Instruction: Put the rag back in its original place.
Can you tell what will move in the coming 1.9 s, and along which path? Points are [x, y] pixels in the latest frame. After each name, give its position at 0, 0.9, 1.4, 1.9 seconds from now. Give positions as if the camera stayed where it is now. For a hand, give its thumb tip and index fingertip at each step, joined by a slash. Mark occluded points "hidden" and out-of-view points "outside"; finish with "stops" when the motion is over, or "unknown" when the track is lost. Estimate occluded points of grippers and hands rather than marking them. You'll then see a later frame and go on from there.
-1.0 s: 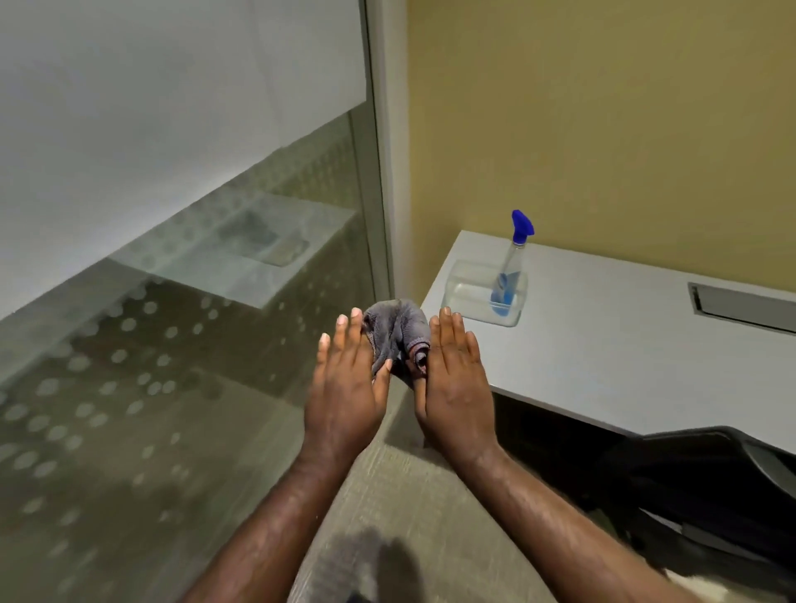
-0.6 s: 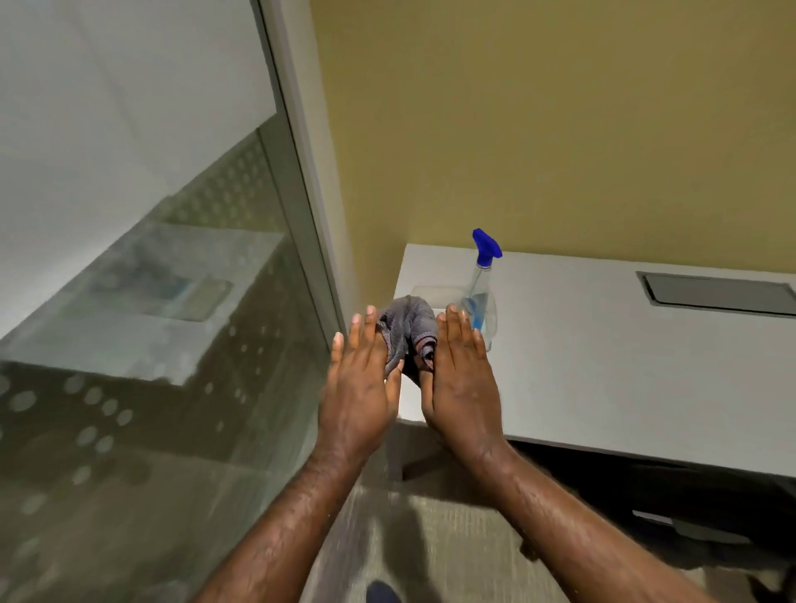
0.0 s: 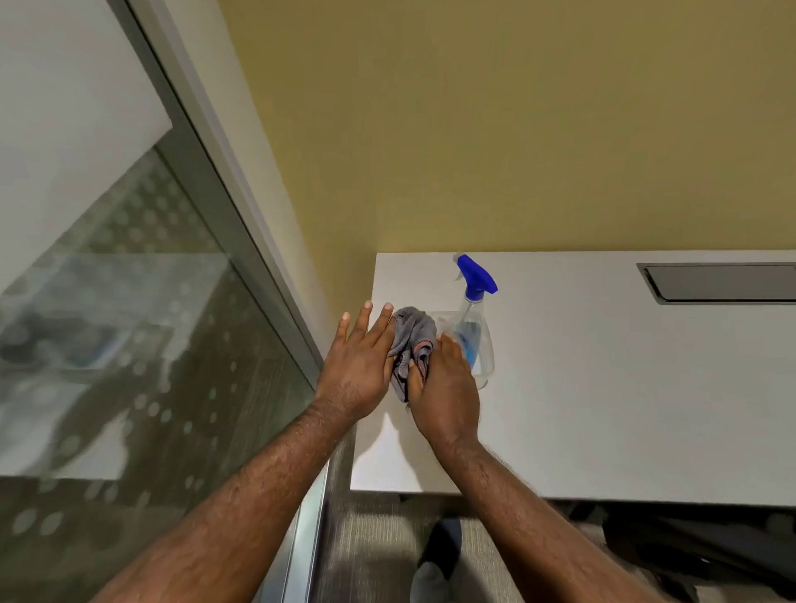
left hand: [393, 350]/[393, 313] [414, 337]/[421, 316] [419, 342]/[425, 324] [411, 340]/[418, 324]
right hand: [414, 359]/[436, 338] [416, 341]/[419, 347] [416, 355]/[426, 357] [425, 353]/[431, 360]

